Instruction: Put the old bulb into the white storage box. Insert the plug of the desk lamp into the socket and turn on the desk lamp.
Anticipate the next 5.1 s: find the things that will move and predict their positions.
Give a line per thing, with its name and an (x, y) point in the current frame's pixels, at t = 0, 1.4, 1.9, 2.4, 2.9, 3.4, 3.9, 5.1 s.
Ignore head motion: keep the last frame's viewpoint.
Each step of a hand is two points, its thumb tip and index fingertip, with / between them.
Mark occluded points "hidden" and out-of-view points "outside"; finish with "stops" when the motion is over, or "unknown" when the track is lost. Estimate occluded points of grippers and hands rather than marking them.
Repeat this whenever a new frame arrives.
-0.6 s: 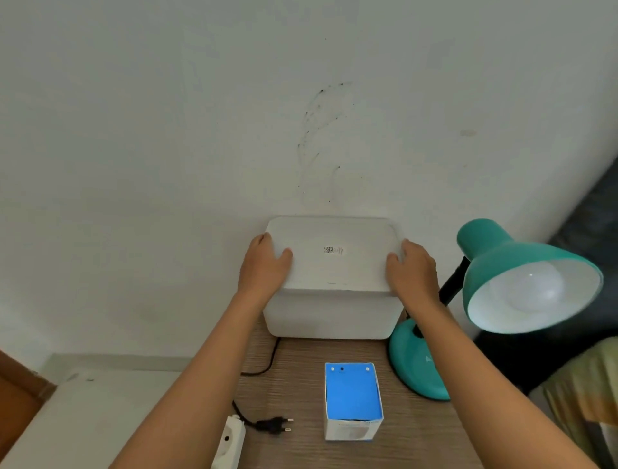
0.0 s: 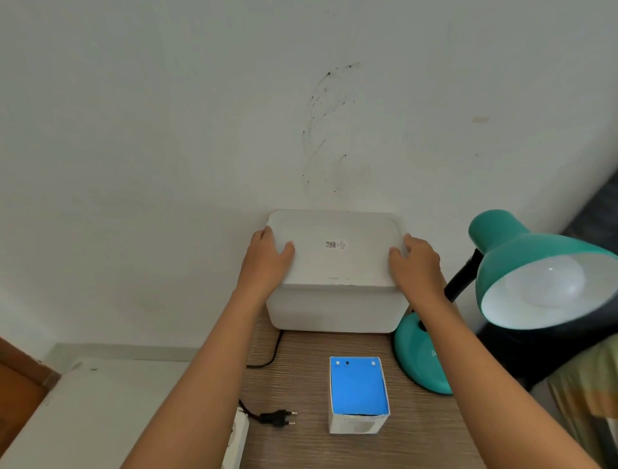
black lamp plug: (277, 418) (265, 409) (218, 420) (219, 432) stops
left hand: (290, 236)/(274, 227) outside/(193, 428) outside/(200, 434) outside/(196, 432) outside/(201, 435) outside/(199, 436) outside/(210, 441) (451, 372)/(402, 333)
right hand: (395, 247)/(396, 250) (269, 411)/(265, 402) (216, 422)/(212, 410) (222, 436)/(208, 434) (213, 433)/(210, 422) (211, 439)/(210, 432) (223, 417)/(221, 427) (451, 353)/(471, 327)

